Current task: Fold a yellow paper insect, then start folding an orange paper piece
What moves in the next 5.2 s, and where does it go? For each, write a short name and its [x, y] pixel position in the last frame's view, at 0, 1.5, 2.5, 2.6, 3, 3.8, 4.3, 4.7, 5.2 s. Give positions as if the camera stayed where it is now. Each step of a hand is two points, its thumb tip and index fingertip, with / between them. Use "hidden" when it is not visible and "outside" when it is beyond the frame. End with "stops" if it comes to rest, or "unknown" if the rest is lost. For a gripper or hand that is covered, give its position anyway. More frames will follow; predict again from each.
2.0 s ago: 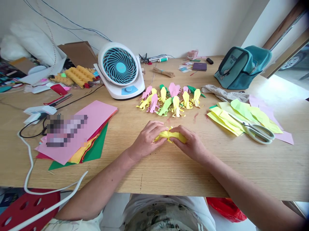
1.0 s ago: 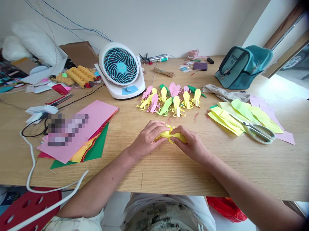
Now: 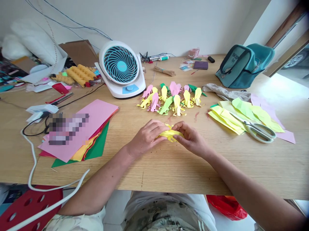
left hand: [167, 139]/[172, 130] [164, 130]/[160, 112] [161, 122]/[164, 126] [162, 123]/[164, 128] [162, 123]/[165, 127] [175, 136]/[164, 128] [170, 135]/[168, 134] [169, 136]/[169, 137] [167, 134]/[171, 136]
right hand: [174, 136]/[173, 131] [174, 134]/[177, 129] [171, 134]/[174, 131] [170, 135]/[172, 133] [171, 133]/[172, 132] [173, 130]/[175, 125] [174, 129]/[175, 126] stops

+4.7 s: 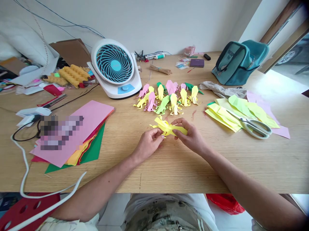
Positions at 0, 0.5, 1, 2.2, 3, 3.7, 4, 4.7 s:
yellow paper insect: [169, 128] [169, 129] [168, 133] [168, 134] [166, 132] [166, 134] [166, 134] [163, 135]
left hand: [166, 136]/[166, 137] [164, 134]/[168, 136] [167, 136]/[164, 126] [166, 140]/[166, 131] [166, 137]/[165, 129] [157, 128]/[166, 129] stops
right hand: [172, 130]/[173, 126] [173, 131]/[172, 127] [172, 135]/[170, 132] [171, 133]/[171, 132] [168, 138]/[167, 130] [171, 137]/[167, 130] [170, 137]/[167, 130] [170, 140]/[165, 132]

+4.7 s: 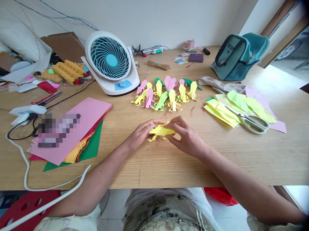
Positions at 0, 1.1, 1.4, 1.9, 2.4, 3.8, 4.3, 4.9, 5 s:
yellow paper insect: [162, 131] [161, 131] [161, 130] [164, 130] [165, 129] [164, 132] [164, 131] [165, 125] [166, 125]
left hand: [156, 124]/[165, 124] [157, 124]/[163, 129] [157, 123]/[163, 131] [161, 128]/[163, 128] [160, 125]/[159, 125] [160, 125]/[160, 128] [159, 126]/[159, 125] [159, 126]/[153, 108] [158, 129]/[160, 113]
right hand: [169, 136]/[163, 128] [169, 135]/[164, 129] [169, 134]/[165, 128] [171, 133]/[166, 128] [170, 133]/[167, 127] [166, 137]/[164, 130] [167, 135]/[165, 130] [169, 129]/[168, 123] [168, 130]/[168, 124]

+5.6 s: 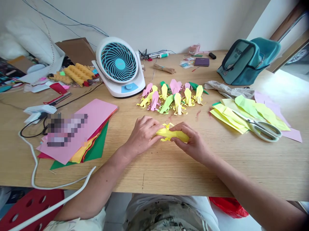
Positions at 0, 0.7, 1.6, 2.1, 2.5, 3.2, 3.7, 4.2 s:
left hand: [164, 137]/[165, 127] [169, 138]/[170, 130] [169, 139]/[171, 132] [168, 139]/[172, 132] [168, 139]/[172, 132] [168, 138]/[172, 131] [168, 140]/[171, 133] [168, 138]/[170, 133]

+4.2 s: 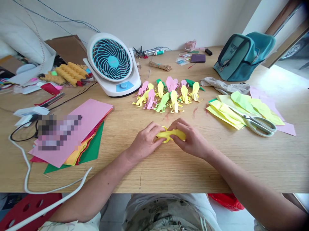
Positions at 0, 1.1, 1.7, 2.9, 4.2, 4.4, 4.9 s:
yellow paper insect: [169, 134] [173, 135] [172, 136] [169, 136] [171, 138] stops
left hand: [165, 137]/[166, 132] [169, 141]/[166, 135] [173, 150]/[171, 134] [165, 129]/[161, 135] [169, 129]/[167, 133] [170, 129]/[168, 134] [169, 131]/[165, 135]
right hand: [172, 136]/[168, 132] [175, 122]/[174, 118] [174, 124]/[173, 123] [177, 131]/[173, 131] [174, 124]/[177, 132] [174, 125]/[177, 134] [174, 124]/[177, 131]

